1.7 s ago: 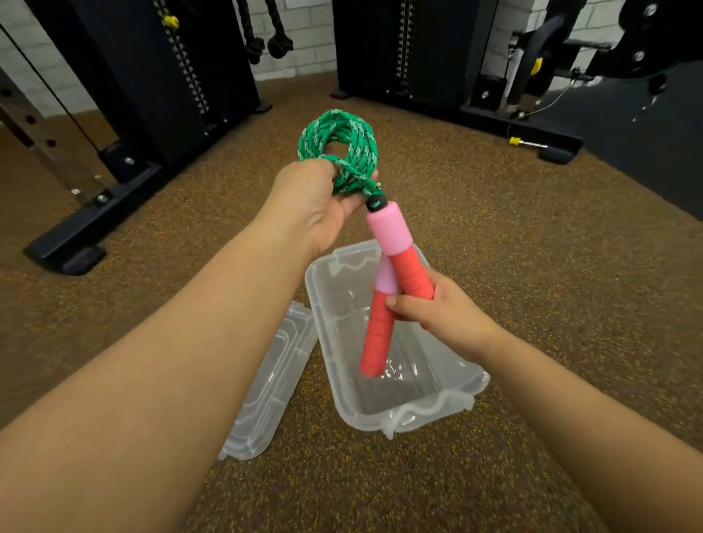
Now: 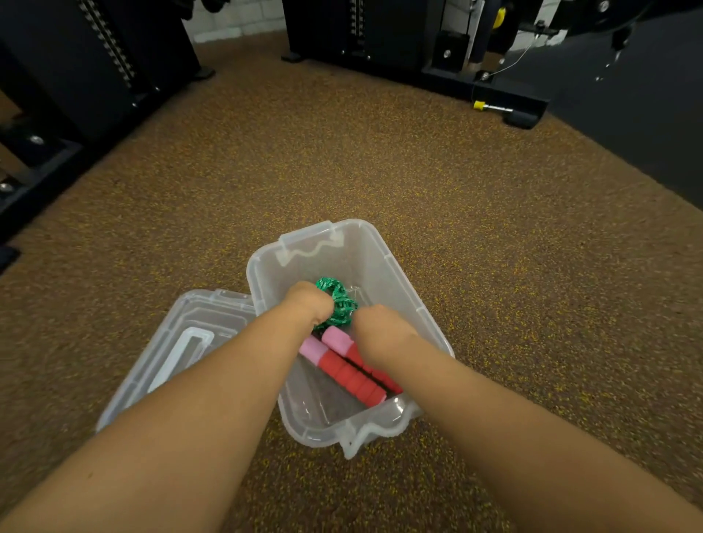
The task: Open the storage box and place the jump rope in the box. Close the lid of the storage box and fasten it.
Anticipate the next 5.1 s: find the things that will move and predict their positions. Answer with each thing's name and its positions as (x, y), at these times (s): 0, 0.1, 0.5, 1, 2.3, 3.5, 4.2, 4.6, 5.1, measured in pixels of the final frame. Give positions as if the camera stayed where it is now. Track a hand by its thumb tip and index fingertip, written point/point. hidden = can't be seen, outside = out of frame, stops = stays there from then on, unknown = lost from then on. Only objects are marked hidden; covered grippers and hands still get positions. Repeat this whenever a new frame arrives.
green jump rope with red and pink handles: (341, 339) (339, 338) (336, 339) (336, 339) (336, 339) (336, 339) (336, 339) (247, 386) (191, 416)
clear plastic lid with white handle: (181, 357) (181, 357) (181, 357) (181, 357) (191, 382) (342, 311) (345, 318) (249, 362) (192, 386)
clear plastic storage box: (343, 330) (343, 330) (338, 331) (340, 322) (349, 343) (349, 343) (352, 353) (255, 399) (200, 422)
right hand: (365, 332)/(362, 331) (356, 327)/(349, 327) (393, 389)/(380, 379) (402, 426)/(387, 397) (199, 425)/(213, 372) (435, 320)/(417, 296) (424, 325)/(411, 331) (317, 370)/(318, 374) (242, 410)/(250, 391)

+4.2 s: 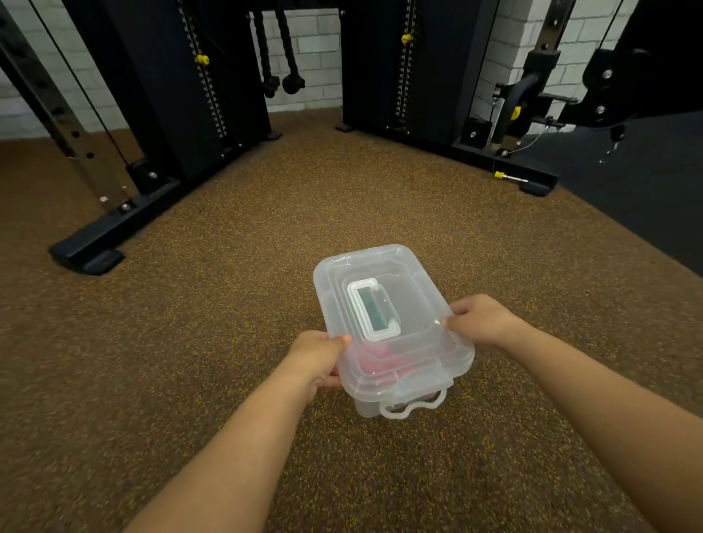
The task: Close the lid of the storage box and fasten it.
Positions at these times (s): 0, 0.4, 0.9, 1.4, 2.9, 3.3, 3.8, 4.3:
green jump rope with red and pink handles: (381, 339) (306, 363) (266, 377) stops
clear plastic lid with white handle: (387, 319) (312, 343) (268, 355) (266, 357) (273, 358) (274, 364) stops
clear plastic storage box: (391, 344) (315, 370) (273, 382) stops
left hand: (346, 340)/(347, 344) (257, 369)/(264, 376) (201, 383)/(211, 380) (249, 514)/(249, 389) (246, 323)/(240, 295) (244, 277)/(239, 290) (252, 285)/(250, 279) (254, 282)/(251, 274)
right hand: (449, 325)/(438, 329) (367, 348)/(366, 353) (314, 366)/(316, 359) (325, 479)/(286, 401) (253, 335)/(264, 297) (248, 337)/(250, 305) (247, 337)/(249, 304) (245, 340)/(251, 296)

